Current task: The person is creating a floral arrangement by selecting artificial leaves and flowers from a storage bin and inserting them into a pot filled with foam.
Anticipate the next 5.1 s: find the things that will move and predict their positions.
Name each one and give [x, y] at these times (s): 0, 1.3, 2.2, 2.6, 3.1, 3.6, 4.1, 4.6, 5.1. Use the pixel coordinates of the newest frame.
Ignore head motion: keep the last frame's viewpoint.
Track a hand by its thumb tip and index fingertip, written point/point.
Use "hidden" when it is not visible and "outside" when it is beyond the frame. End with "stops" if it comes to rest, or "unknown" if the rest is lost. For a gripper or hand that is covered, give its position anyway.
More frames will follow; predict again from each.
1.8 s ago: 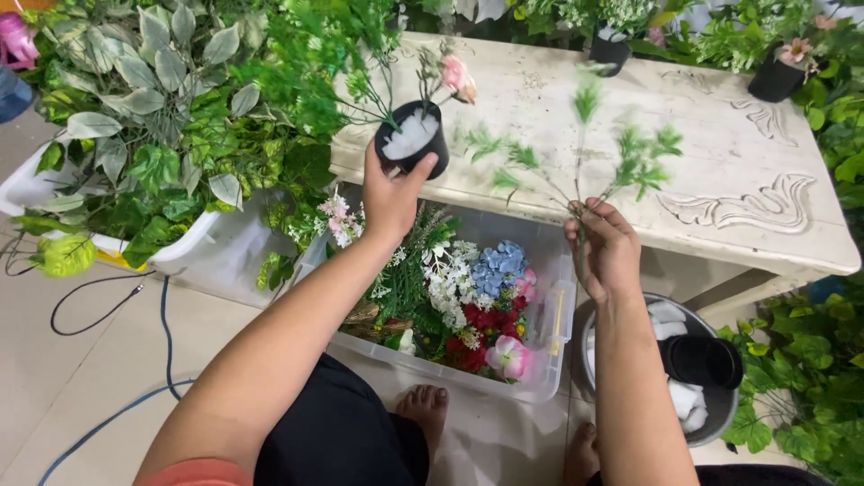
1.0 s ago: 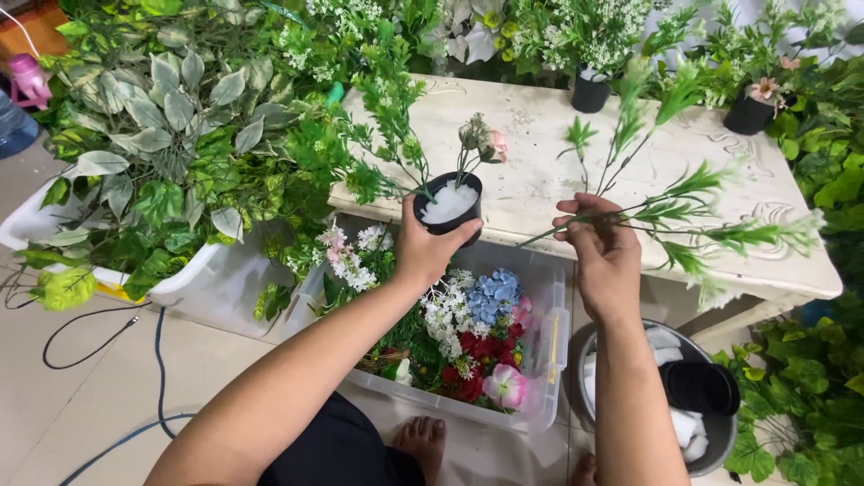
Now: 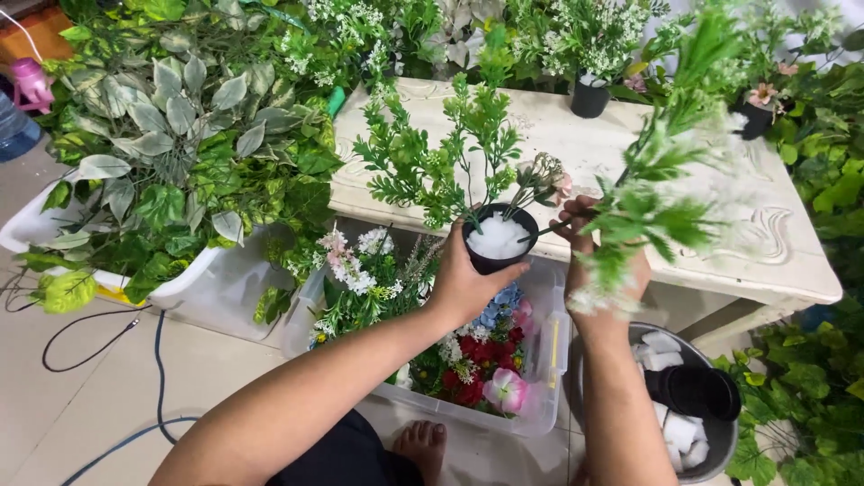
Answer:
small black pot with foam, greenery and pink flower: [499, 239] [499, 233] [494, 234] [493, 232] [496, 233] [498, 228] [506, 231] [511, 225] [537, 184]
green leafy sprig with tiny white flowers: [655, 175] [659, 152] [613, 154] [611, 152] [588, 162] [591, 161] [561, 159] [576, 141] [575, 109]
left hand: [522, 273]/[480, 226] [529, 260]/[491, 218] [527, 261]/[493, 221] [513, 264]/[491, 216] [521, 260]/[498, 216] [519, 263]/[501, 212] [545, 254]/[525, 217] [546, 248]/[503, 208] [584, 210]/[508, 181]
right hand: [579, 212]/[582, 199] [571, 227]/[563, 214] [556, 244]/[573, 210] [551, 241]/[570, 211] [544, 242]/[553, 214] [546, 236]/[547, 216] [539, 236]/[532, 211] [547, 233]/[546, 201] [585, 172]/[597, 165]

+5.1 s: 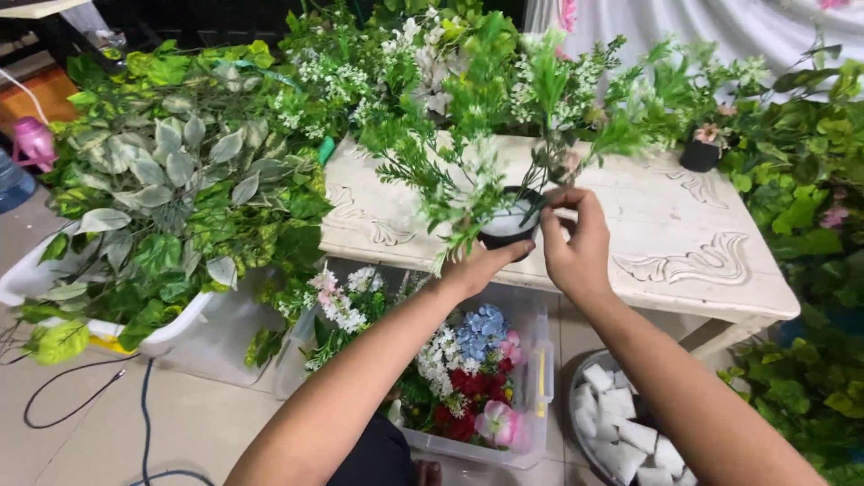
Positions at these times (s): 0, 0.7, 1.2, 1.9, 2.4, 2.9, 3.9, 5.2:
small black pot with foam, greenery and pink flower: [508, 220] [523, 240] [524, 238] [524, 241] stops
green leafy sprig with tiny white flowers: [533, 155] [560, 210] [565, 199] [567, 194] [563, 192] [564, 203] [578, 212] [569, 214]
left hand: [550, 243]/[483, 218] [536, 267]/[503, 257] [540, 263]/[509, 243] [529, 248]/[505, 225] [524, 236]/[518, 230] [528, 248]/[524, 244] stops
right hand: [547, 209]/[556, 202] [545, 252]/[545, 245] [543, 249]/[550, 249] [545, 252]/[546, 245] [544, 252]/[545, 245] [551, 241]/[548, 240] [555, 250]/[548, 242] [573, 247]/[560, 239]

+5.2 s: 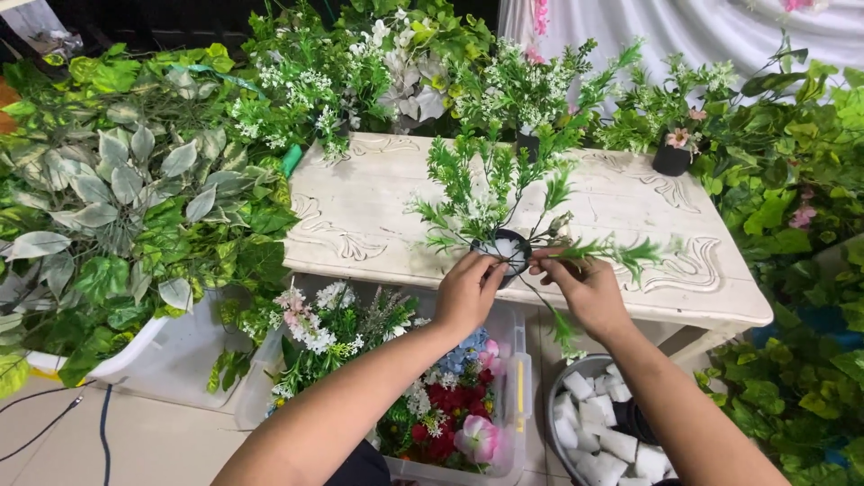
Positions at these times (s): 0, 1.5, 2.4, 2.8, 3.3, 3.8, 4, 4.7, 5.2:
green leafy sprig with tiny white flowers: [540, 227] [534, 219] [525, 199] [528, 213] [534, 217] [537, 235] [535, 234] [541, 228] [534, 220]
right hand: [544, 263]/[532, 254] [539, 266]/[547, 282] [505, 281]/[506, 265] [512, 270]/[509, 242] [511, 260]/[505, 255] [513, 271]/[505, 257] [507, 275]/[504, 262] [520, 277]/[519, 285] [521, 273]/[512, 259]

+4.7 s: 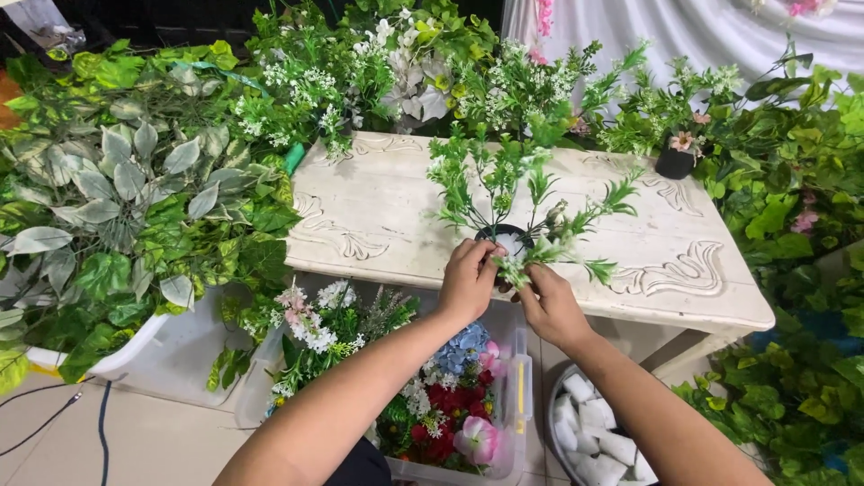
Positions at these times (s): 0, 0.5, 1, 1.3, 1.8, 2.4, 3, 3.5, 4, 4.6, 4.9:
green leafy sprig with tiny white flowers: [544, 229] [538, 221] [535, 222] [534, 220] [527, 221] [529, 218] [542, 217] [544, 210] [532, 224] [532, 221] [517, 220]
left hand: [498, 254]/[499, 255] [496, 262]/[492, 265] [480, 278]/[493, 256] [486, 269]/[498, 260] [486, 267]/[497, 260] [502, 258]/[497, 275] [507, 268]/[503, 269] [503, 267]/[507, 264] [507, 264]/[514, 258] [495, 292]/[500, 265] [488, 293]/[490, 267]
right hand: [522, 279]/[521, 287] [524, 274]/[515, 260] [535, 253]/[529, 251] [530, 259]/[523, 265] [522, 269]/[520, 283] [541, 252]/[529, 259] [501, 277]/[508, 293] [509, 264]/[522, 238] [504, 260]/[513, 252] [517, 273]/[516, 280] [519, 276]/[515, 285]

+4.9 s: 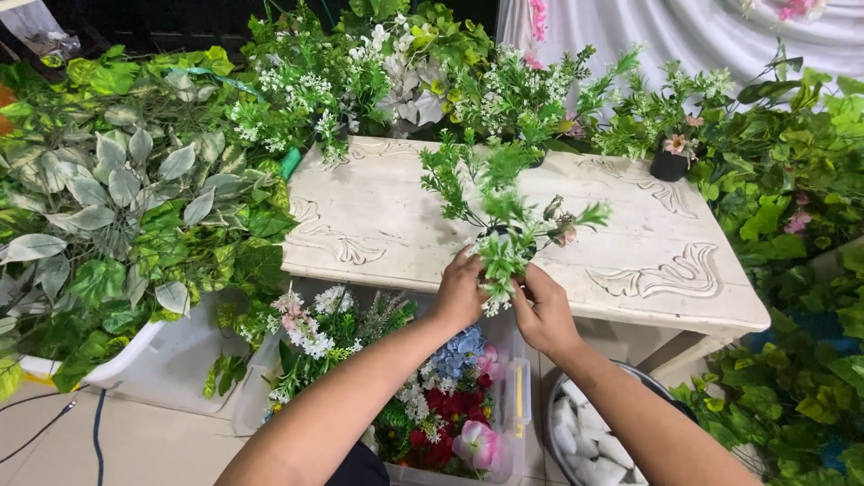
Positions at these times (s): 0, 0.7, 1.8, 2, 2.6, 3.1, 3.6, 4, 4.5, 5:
small black pot with foam, greenery and pink flower: [506, 251] [505, 251] [498, 256] [492, 262] [492, 260] [488, 260] [486, 257] [483, 256] [467, 260] [469, 259]
green leafy sprig with tiny white flowers: [513, 223] [509, 215] [519, 233] [500, 247] [509, 241] [504, 232] [493, 216] [497, 229] [468, 224] [477, 230]
left hand: [484, 296]/[486, 270] [497, 280]/[495, 275] [487, 264]/[474, 239] [496, 291]/[470, 254] [478, 295]/[460, 250] [481, 289]/[459, 243] [488, 285]/[468, 261] [477, 288]/[458, 244] [476, 279]/[443, 235] [484, 280]/[465, 237]
right hand: [515, 279]/[511, 288] [524, 272]/[519, 267] [527, 284]/[535, 264] [519, 283]/[525, 256] [524, 292]/[528, 262] [517, 286]/[527, 249] [512, 285]/[523, 247] [507, 293]/[517, 259] [496, 298]/[505, 255] [490, 276]/[492, 274]

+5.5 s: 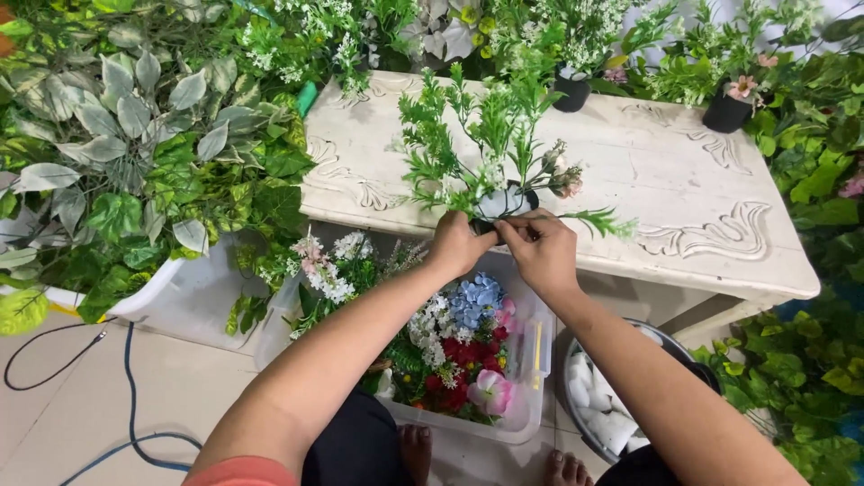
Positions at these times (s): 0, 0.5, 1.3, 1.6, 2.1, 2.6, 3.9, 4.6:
small black pot with foam, greenery and pink flower: [504, 208] [506, 209] [507, 215] [511, 208] [516, 207] [528, 201] [542, 207] [545, 209]
green leafy sprig with tiny white flowers: [506, 165] [496, 169] [509, 159] [525, 152] [521, 145] [490, 142] [535, 125] [499, 144]
left hand: [500, 237]/[472, 231] [514, 221]/[483, 235] [508, 244]/[473, 250] [519, 224]/[502, 185] [521, 224]/[510, 183] [516, 223]/[507, 182] [521, 199]/[507, 185] [517, 190]/[504, 194]
right hand: [499, 224]/[505, 222] [506, 228]/[508, 219] [511, 228]/[519, 235] [509, 218]/[511, 221] [506, 213]/[514, 220] [505, 212]/[503, 209] [520, 226]/[563, 183] [531, 226]/[559, 198]

